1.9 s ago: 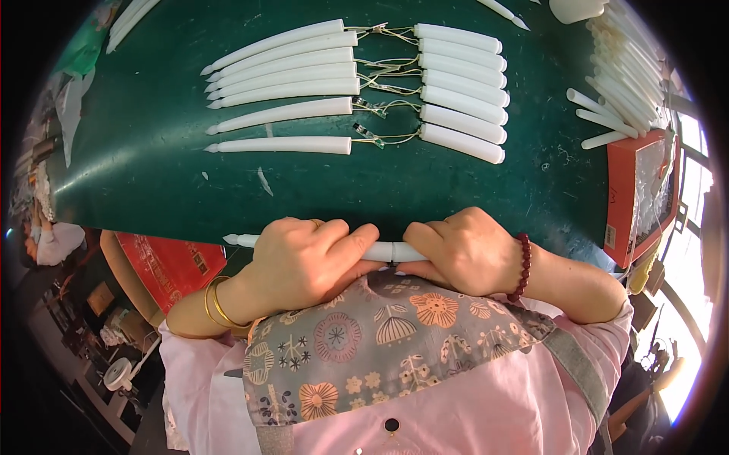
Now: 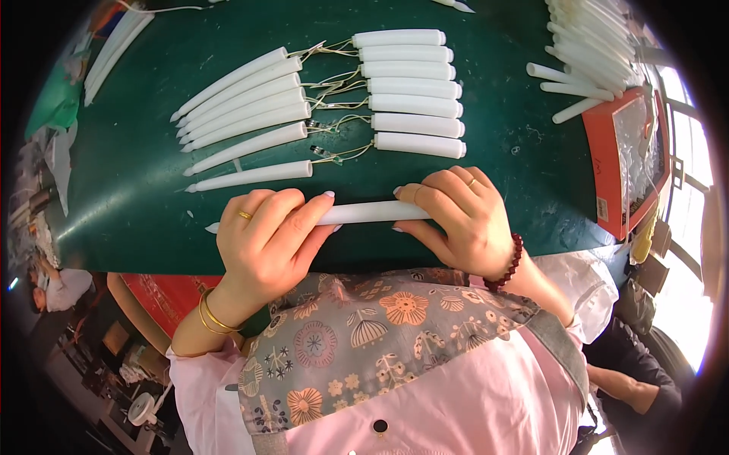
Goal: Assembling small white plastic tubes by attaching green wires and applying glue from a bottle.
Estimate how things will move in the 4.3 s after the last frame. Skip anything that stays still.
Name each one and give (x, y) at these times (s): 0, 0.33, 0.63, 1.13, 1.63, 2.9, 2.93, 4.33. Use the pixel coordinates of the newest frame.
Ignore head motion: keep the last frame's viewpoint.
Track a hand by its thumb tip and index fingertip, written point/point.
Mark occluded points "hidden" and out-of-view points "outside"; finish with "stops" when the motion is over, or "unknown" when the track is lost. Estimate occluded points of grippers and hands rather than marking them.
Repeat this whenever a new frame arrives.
white plastic LED taper candle: (347, 213) (363, 220) (352, 197) (324, 183) (301, 183) (356, 215) stops
left hand: (323, 224)/(328, 195) (308, 216)/(320, 198) (287, 184)/(297, 161) (259, 169)/(271, 140) (232, 174)/(240, 141) (258, 207)/(251, 181) (259, 208)/(255, 183) (354, 183)/(323, 154)
right hand: (406, 225)/(404, 189) (472, 272)/(477, 268) (464, 288)/(461, 284) (471, 297)/(472, 297) (448, 273)/(451, 282) (535, 297)/(542, 282) (537, 291)/(545, 274) (384, 173)/(367, 140)

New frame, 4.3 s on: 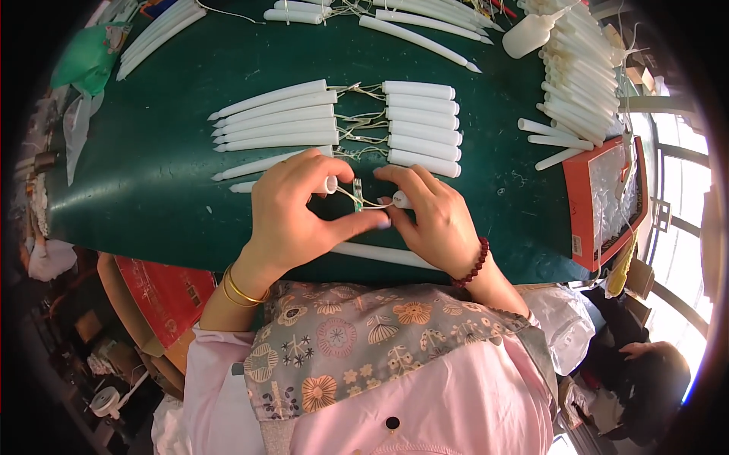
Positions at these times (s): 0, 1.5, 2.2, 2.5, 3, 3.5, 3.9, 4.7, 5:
white plastic LED taper candle: (364, 251) (364, 251) (384, 223) (392, 211) (362, 176) stops
white plastic LED taper candle: (333, 185) (338, 216) (320, 217) (324, 217) (351, 225) (356, 210) (361, 216) (365, 246) (361, 250)
left hand: (369, 207)/(349, 179) (343, 234)/(338, 212) (336, 226)/(314, 216) (341, 219)/(315, 214) (358, 230)/(348, 206) (350, 225)/(359, 190) (363, 232)/(365, 197) (358, 261)/(368, 233) (361, 265)/(366, 239)
right hand: (390, 202)/(382, 173) (369, 236)/(367, 222) (353, 241)/(371, 218) (370, 243)/(359, 220) (396, 233)/(383, 191) (401, 229)/(390, 198) (400, 241)/(381, 212) (398, 265)/(389, 241) (392, 266)/(389, 239)

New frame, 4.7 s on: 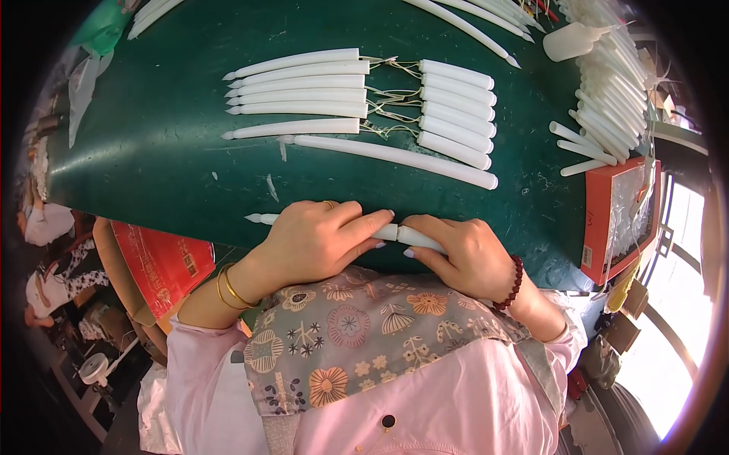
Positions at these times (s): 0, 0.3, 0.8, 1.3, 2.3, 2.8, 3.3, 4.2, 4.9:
white plastic LED taper candle: (393, 155) (393, 155) (393, 155) (393, 155) (369, 233) stops
white plastic LED taper candle: (382, 231) (377, 235) (376, 232) (373, 228) (366, 242) (363, 251) stops
white plastic LED taper candle: (351, 126) (351, 126) (351, 126) (351, 126) (351, 126) (352, 150) (347, 152) (375, 184) (357, 208)
left hand: (371, 246)/(386, 218) (374, 251)/(384, 224) (375, 245)/(385, 219) (358, 238)/(346, 220) (332, 245)/(355, 221) (356, 157)/(349, 140) (387, 183)/(382, 151) (359, 194)/(383, 167) (379, 220)/(345, 202)
right hand: (414, 255)/(407, 228) (407, 255)/(407, 226) (405, 245)/(400, 219) (417, 244)/(428, 223) (427, 257)/(425, 232) (448, 181)/(441, 157) (406, 193)/(402, 166) (422, 200)/(422, 197) (392, 247)/(378, 207)

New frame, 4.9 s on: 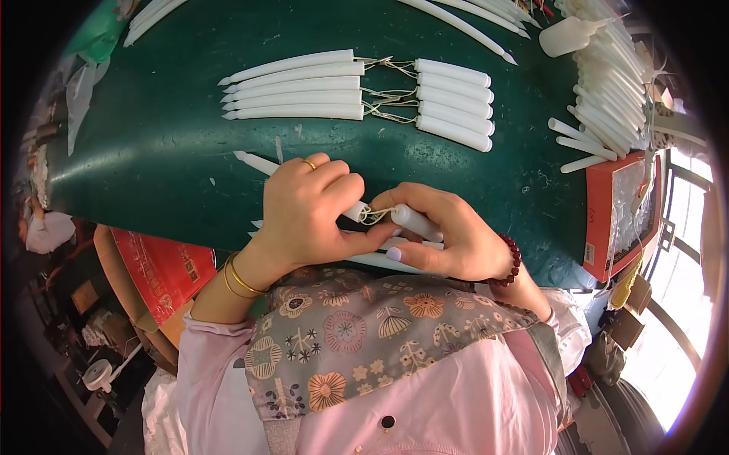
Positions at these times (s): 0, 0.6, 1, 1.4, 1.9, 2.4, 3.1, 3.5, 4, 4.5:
white plastic LED taper candle: (355, 210) (363, 185) (370, 194) (368, 215) (364, 230) (366, 219) (372, 210) (362, 226) stops
left hand: (379, 222)/(344, 205) (359, 200)/(357, 176) (358, 209)/(377, 173) (360, 228)/(377, 195) (357, 240)/(374, 214) (362, 230)/(381, 206) (355, 222)/(347, 202) (354, 153)/(357, 129) (346, 126)/(346, 107) (367, 126)/(371, 102)
right hand: (392, 249)/(378, 208) (406, 220)/(391, 186) (408, 217)/(400, 186) (403, 229)/(395, 205) (397, 249)/(399, 222) (399, 241)/(398, 212) (414, 238)/(409, 204) (452, 153)/(443, 127) (435, 157)/(432, 132) (431, 125)/(433, 108)

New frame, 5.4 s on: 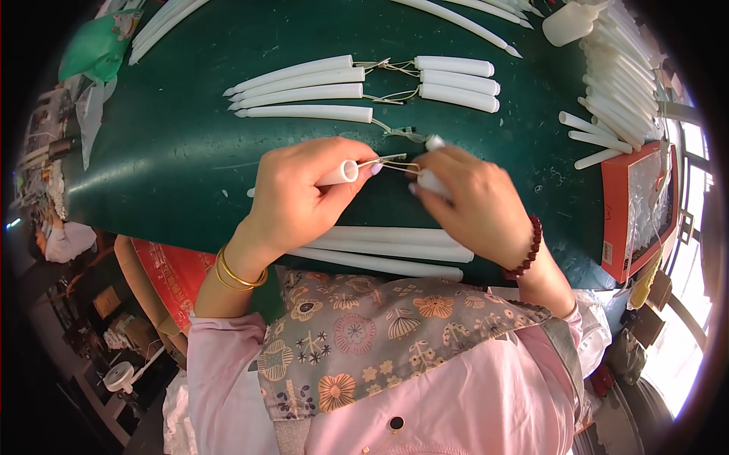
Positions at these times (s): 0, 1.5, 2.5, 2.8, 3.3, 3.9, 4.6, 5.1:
white plastic LED taper candle: (345, 172) (355, 199) (367, 187) (376, 210) (377, 212) (383, 233) (378, 204) (370, 217)
left hand: (370, 169)/(369, 160) (375, 197)/(345, 184) (364, 199)/(367, 175) (369, 223)/(375, 197) (379, 228)/(385, 199) (389, 254)/(402, 225) (386, 213)/(397, 192) (370, 151)/(365, 124)
right hand: (426, 189)/(417, 171) (394, 224)/(376, 182) (418, 210)/(387, 186) (424, 224)/(406, 200) (419, 232)/(412, 211) (430, 261)/(427, 236) (420, 223)/(416, 197) (462, 144)/(450, 118)

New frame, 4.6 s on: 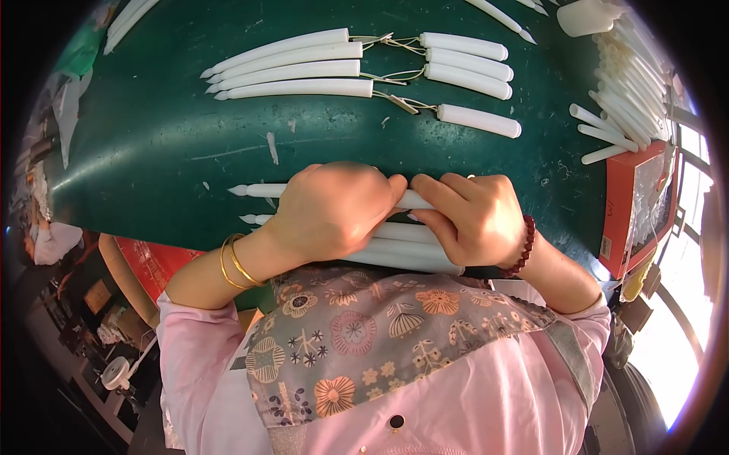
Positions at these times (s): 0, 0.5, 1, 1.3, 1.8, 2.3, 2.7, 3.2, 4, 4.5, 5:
white plastic LED taper candle: (378, 197) (370, 214) stops
white plastic LED taper candle: (363, 88) (361, 86) (366, 122) (362, 130) (382, 169) (381, 171) (387, 179) (358, 179) (375, 170) (372, 175) (380, 199)
left hand: (384, 203)/(396, 180) (367, 135)/(363, 105) (370, 127)/(375, 105) (368, 145)/(362, 117) (374, 182)/(386, 146) (379, 192)/(385, 155) (383, 198)/(393, 164) (391, 201)/(338, 177) (366, 179)/(379, 153) (355, 192)/(366, 161) (372, 215)/(378, 178)
right hand: (421, 214)/(417, 186) (469, 130)/(458, 102) (425, 153)/(431, 122) (425, 161)/(429, 153) (417, 186)/(423, 179) (430, 188)/(436, 183) (425, 174)/(431, 173) (428, 203)/(385, 183) (426, 199)/(405, 159) (444, 204)/(407, 175) (437, 219)/(420, 186)

